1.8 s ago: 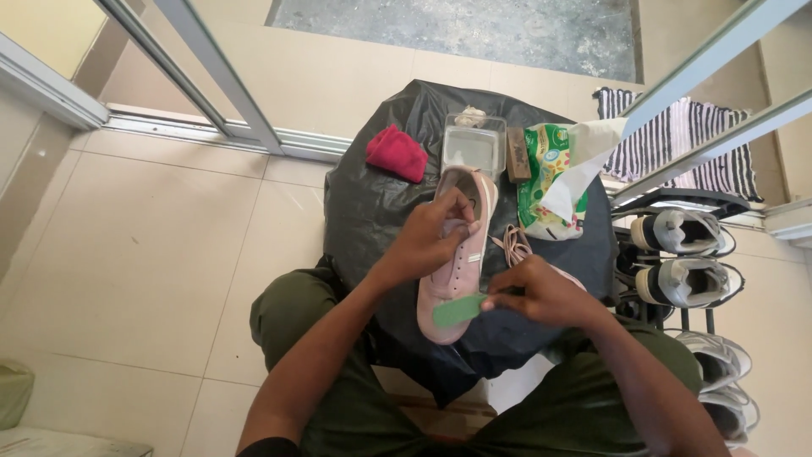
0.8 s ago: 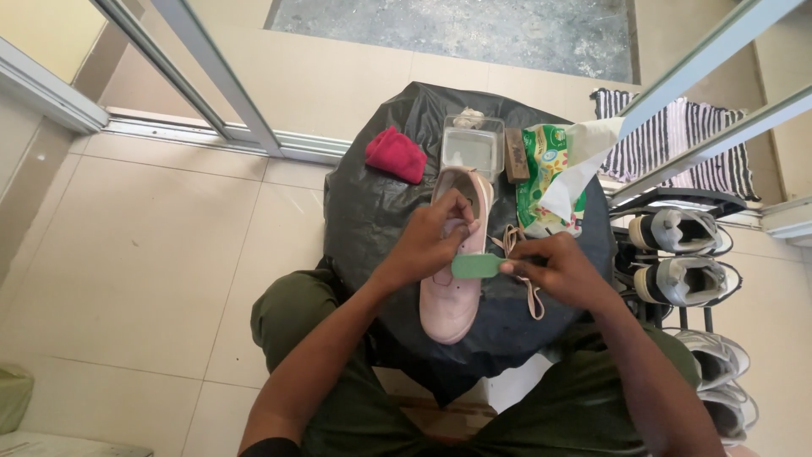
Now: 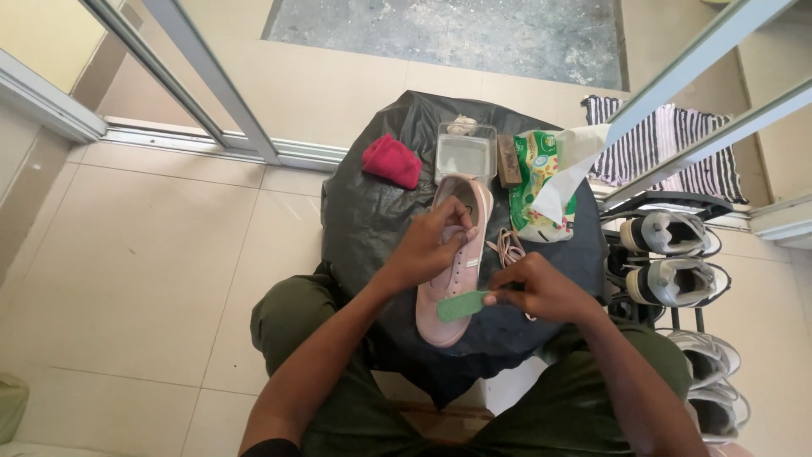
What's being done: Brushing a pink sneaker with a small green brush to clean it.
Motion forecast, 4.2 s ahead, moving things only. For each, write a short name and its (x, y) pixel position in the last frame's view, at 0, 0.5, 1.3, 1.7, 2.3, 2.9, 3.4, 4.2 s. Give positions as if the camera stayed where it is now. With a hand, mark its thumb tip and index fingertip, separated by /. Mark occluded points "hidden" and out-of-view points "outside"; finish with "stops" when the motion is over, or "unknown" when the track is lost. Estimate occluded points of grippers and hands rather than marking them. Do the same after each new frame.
small green brush: (468, 303) (464, 308) (478, 271) (483, 263) (476, 263) (473, 295) (472, 293) (476, 301)
right hand: (483, 298)/(493, 304) (479, 302)/(487, 306) (494, 268)/(500, 276) (502, 263)/(510, 270) (493, 264)/(498, 268) (487, 292)/(487, 291) (488, 288)/(492, 288) (493, 296)/(496, 299)

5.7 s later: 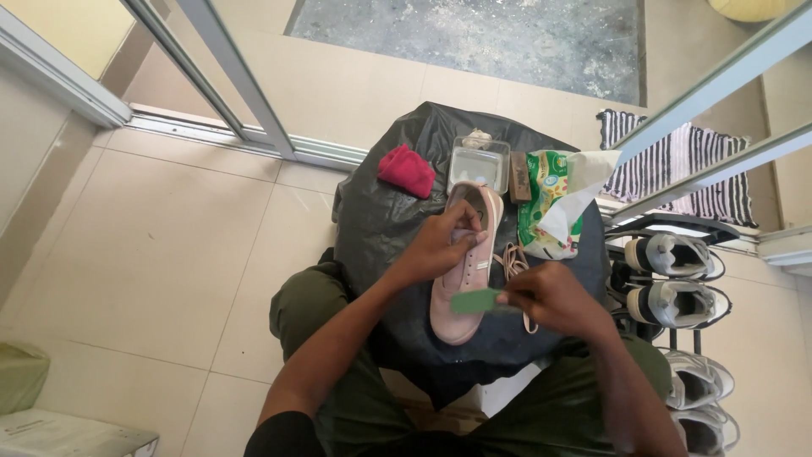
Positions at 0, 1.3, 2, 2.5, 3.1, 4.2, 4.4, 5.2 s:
small green brush: (482, 301) (470, 325) (486, 285) (478, 308) (486, 287) (481, 299) (499, 261) (479, 299)
right hand: (502, 302)/(509, 306) (484, 320)/(486, 320) (505, 284)/(503, 284) (490, 301)/(491, 303) (501, 284)/(503, 286) (495, 292)/(498, 294) (515, 263)/(520, 266) (492, 291)/(497, 296)

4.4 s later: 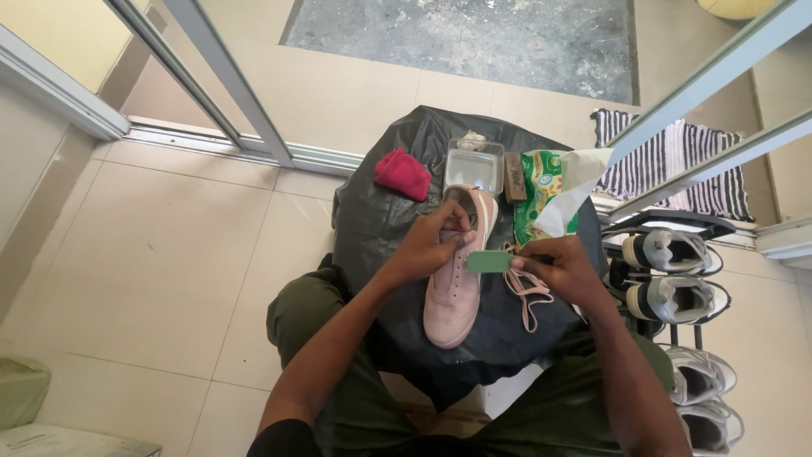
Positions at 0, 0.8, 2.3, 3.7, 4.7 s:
pink sneaker: (458, 269) (459, 272) (455, 272) (450, 282) (450, 295)
small green brush: (496, 261) (477, 299) (488, 268) (513, 220) (491, 159)
left hand: (470, 241)/(471, 227) (471, 242)/(472, 228) (467, 239)/(463, 227) (467, 252)/(466, 240) (485, 290)/(486, 284)
right hand: (511, 263)/(516, 266) (490, 291)/(495, 296) (498, 269)/(505, 273) (527, 229)/(530, 242) (499, 170)/(513, 169)

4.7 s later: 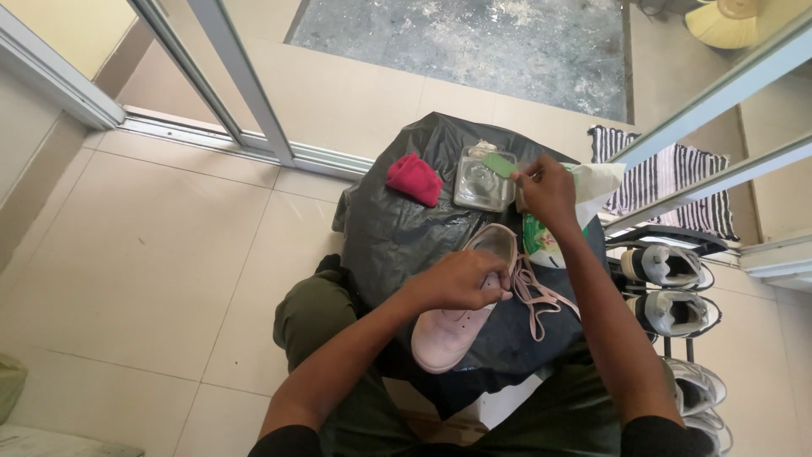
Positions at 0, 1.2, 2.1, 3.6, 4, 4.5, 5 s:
pink sneaker: (466, 300) (453, 283) stops
small green brush: (504, 168) (503, 251) (494, 263) (490, 273) (482, 281) (490, 273) (496, 268)
left hand: (502, 295)/(502, 289) (466, 251)/(466, 248) (471, 252)/(469, 250) (480, 252)/(475, 252) stops
right hand: (511, 178)/(525, 178) (515, 254)/(523, 250) (506, 267)/(516, 261) (504, 274)/(516, 274) (497, 279)/(509, 279) (505, 273)/(517, 272) (509, 270)/(520, 268)

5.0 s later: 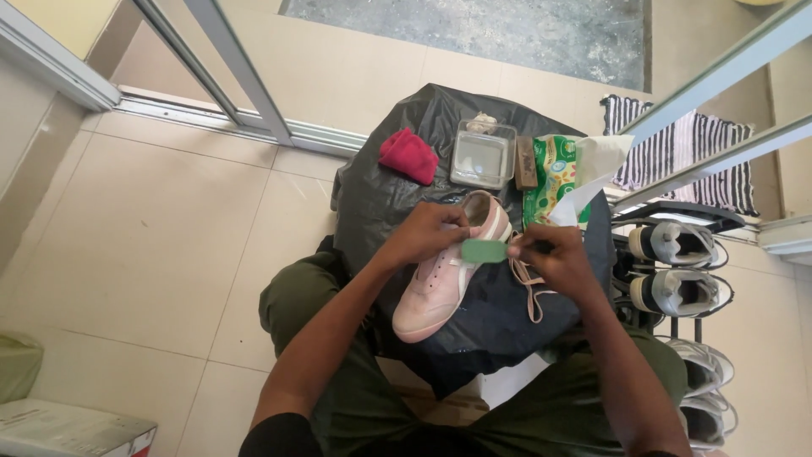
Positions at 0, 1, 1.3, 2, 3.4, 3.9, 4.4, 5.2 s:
small green brush: (491, 251) (509, 238) (460, 292) (481, 266) (510, 235) (520, 222) (515, 214) (513, 223)
right hand: (505, 253)/(517, 251) (526, 238)/(540, 238) (470, 286)/(483, 280) (499, 265)/(509, 262) (522, 236)/(537, 232) (532, 227)/(545, 228) (528, 220)/(537, 223) (524, 225)/(533, 225)

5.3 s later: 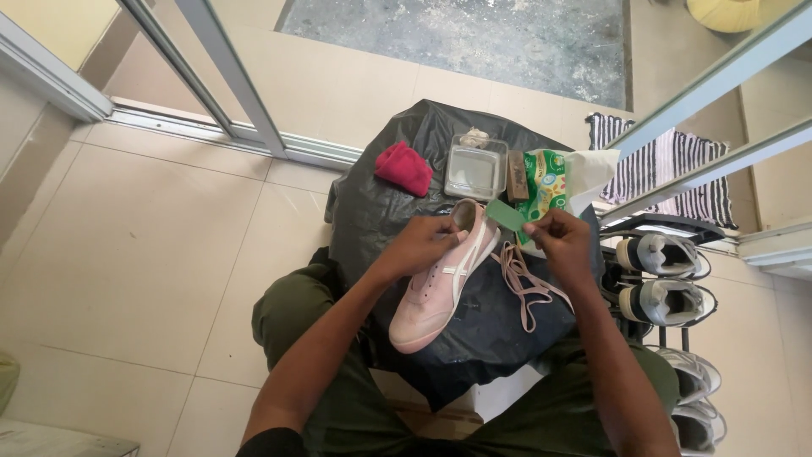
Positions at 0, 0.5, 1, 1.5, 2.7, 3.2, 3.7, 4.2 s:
small green brush: (511, 218) (504, 232) (494, 250) (493, 249) (500, 238) (500, 248) (492, 261) (485, 273)
left hand: (462, 238)/(462, 242) (459, 238)/(460, 243) (458, 238)/(460, 242) (460, 238)/(461, 242) (453, 256)/(460, 244) (455, 256)/(462, 247) stops
right hand: (522, 226)/(530, 229) (516, 235)/(523, 236) (506, 252)/(518, 249) (507, 250)/(517, 250) (513, 242)/(523, 241) (513, 248)/(521, 242) (503, 252)/(509, 238) (498, 259)/(501, 246)

